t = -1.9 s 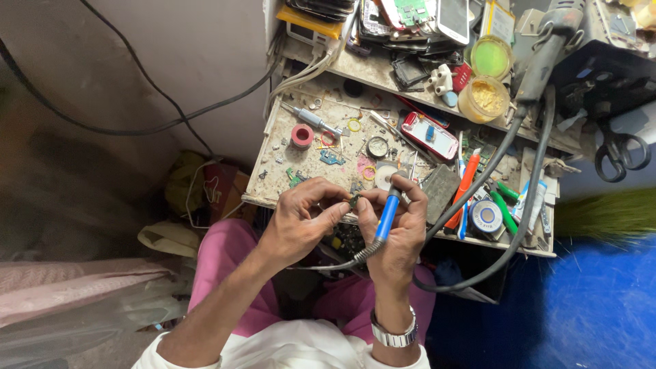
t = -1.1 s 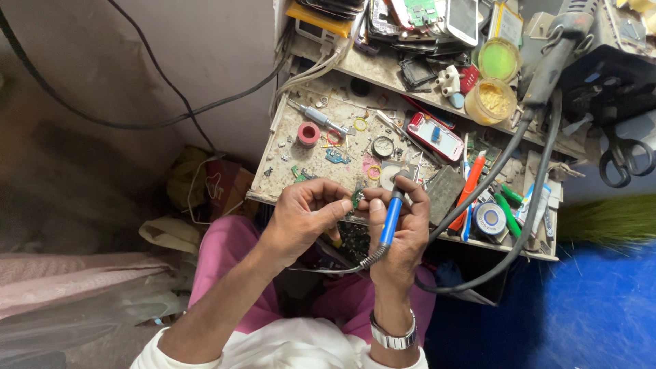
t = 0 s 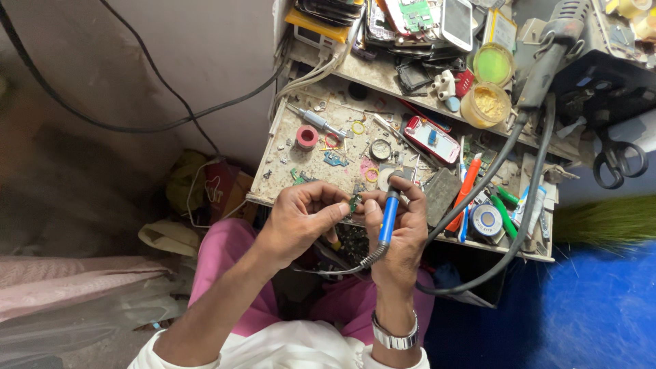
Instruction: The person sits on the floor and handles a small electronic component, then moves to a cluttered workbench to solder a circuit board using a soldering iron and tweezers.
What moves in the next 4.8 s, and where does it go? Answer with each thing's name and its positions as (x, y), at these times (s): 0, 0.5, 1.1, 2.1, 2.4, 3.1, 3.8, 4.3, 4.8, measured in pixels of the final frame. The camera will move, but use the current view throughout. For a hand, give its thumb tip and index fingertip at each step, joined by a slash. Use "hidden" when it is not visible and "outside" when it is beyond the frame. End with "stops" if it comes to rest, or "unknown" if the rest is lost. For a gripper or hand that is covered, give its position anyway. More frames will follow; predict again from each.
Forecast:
small green circuit board: (355, 202) (343, 207) (336, 214) (327, 207) (273, 186) (243, 177) stops
blue-handled soldering iron: (392, 206) (385, 213) (370, 219) (377, 216) (369, 222) (339, 233) (258, 217) stops
left hand: (345, 208)/(348, 203) (332, 203)/(342, 202) (329, 203)/(336, 202) (327, 215)/(331, 205) (277, 192)/(285, 193) (247, 185)/(245, 193) (242, 183)/(243, 167) (239, 191)/(246, 169) (243, 194)/(247, 167)
right hand: (370, 203)/(393, 180) (359, 212)/(382, 195) (344, 215)/(362, 212) (343, 218)/(373, 187) (336, 221)/(367, 197) (310, 237)/(334, 213) (252, 207)/(248, 200) stops

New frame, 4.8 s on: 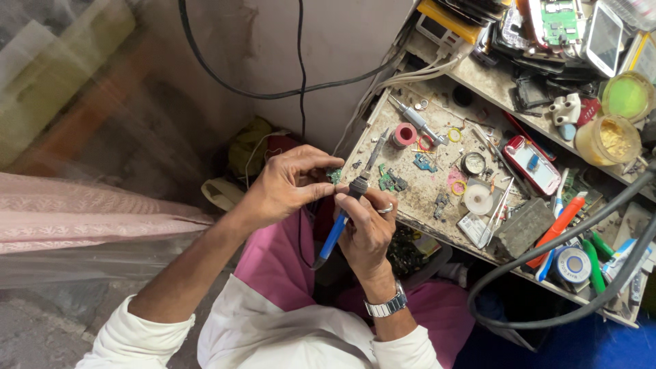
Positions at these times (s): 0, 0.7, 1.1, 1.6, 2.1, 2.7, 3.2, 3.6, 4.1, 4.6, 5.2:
blue-handled soldering iron: (344, 213) (404, 235) (533, 288) (515, 270) (558, 297) (575, 269) (608, 293) outside (651, 344) (552, 248) (566, 237)
orange utility knife: (559, 229) (559, 229) (559, 229) (559, 229) (559, 229) (559, 229) (585, 248) (623, 291) (600, 262) (517, 202) (514, 198)
left hand: (335, 188)/(343, 163) (331, 191)/(339, 167) (321, 192)/(331, 170) (322, 194)/(332, 170) (318, 193)/(328, 171) (326, 192)/(335, 172) stops
right hand: (339, 201)/(343, 195) (384, 218)/(406, 214) (527, 254)/(540, 250) (513, 244)/(519, 236) (517, 279)/(557, 272) (540, 259)/(566, 252) (581, 281)/(611, 273) (650, 328)/outside (614, 292)/(647, 310) (527, 218)/(547, 217) (534, 208)/(555, 211)

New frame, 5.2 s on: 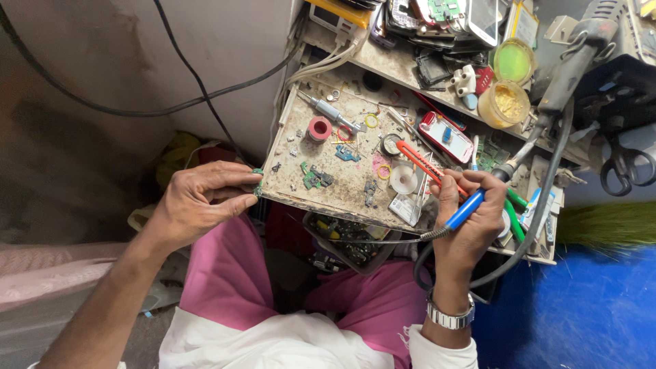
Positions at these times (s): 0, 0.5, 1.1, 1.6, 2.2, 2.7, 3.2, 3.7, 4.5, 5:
blue-handled soldering iron: (478, 197) (475, 197) (471, 195) (482, 199) (411, 233) (374, 231) (377, 227) (373, 231) (488, 237) (479, 225)
orange utility knife: (430, 169) (427, 169) (421, 168) (427, 169) (355, 201) (320, 204) (324, 203) (318, 207) (481, 188) (458, 184)
right hand: (448, 175)/(466, 175) (446, 175)/(463, 176) (442, 174)/(460, 175) (449, 179)/(470, 180) (378, 222)/(396, 209) (343, 225)/(356, 213) (346, 222)/(360, 210) (343, 226)/(355, 216) (479, 212)/(491, 214) (462, 202)/(478, 201)

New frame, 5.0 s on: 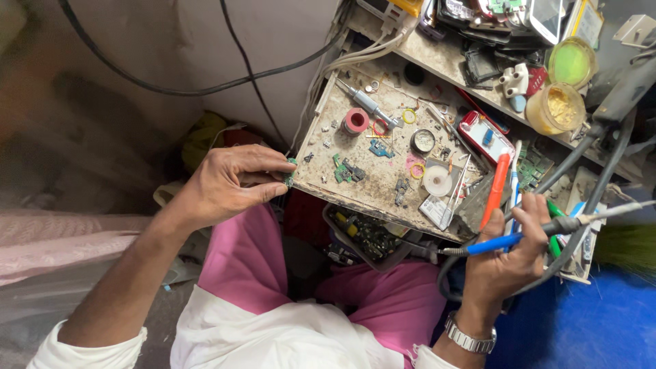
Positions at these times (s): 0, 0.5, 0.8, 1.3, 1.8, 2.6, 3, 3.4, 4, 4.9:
blue-handled soldering iron: (518, 238) (446, 237) (435, 216) (425, 213) (430, 214) (372, 233) (369, 232) (368, 230) (381, 230) (370, 233)
right hand: (501, 212)/(519, 213) (436, 211)/(450, 194) (421, 196)/(435, 181) (411, 196)/(424, 181) (418, 196)/(432, 182) (349, 215)/(355, 202) (348, 214)/(351, 200) (346, 215)/(350, 200) (356, 215)/(358, 199) (349, 220)/(353, 206)

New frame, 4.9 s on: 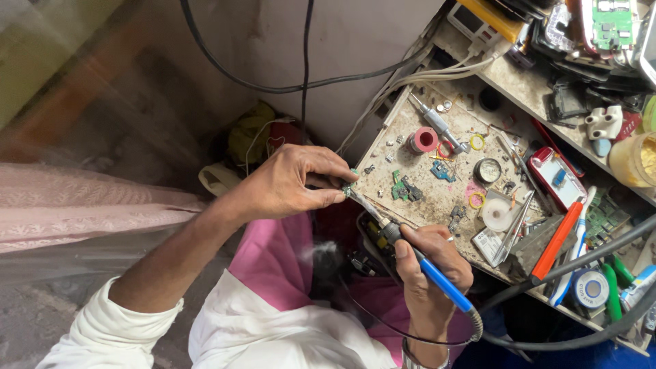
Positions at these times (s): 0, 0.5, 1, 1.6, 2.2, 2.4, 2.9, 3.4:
blue-handled soldering iron: (420, 260) (425, 266) (419, 267) (426, 269) (418, 270) (431, 274) (481, 255) (480, 253)
right hand: (400, 243)/(406, 229) (406, 249)/(412, 235) (394, 247)/(404, 234) (405, 252)/(411, 237) (395, 249)/(405, 237) (409, 253)/(415, 241) (470, 229)/(489, 218) (469, 229)/(485, 217)

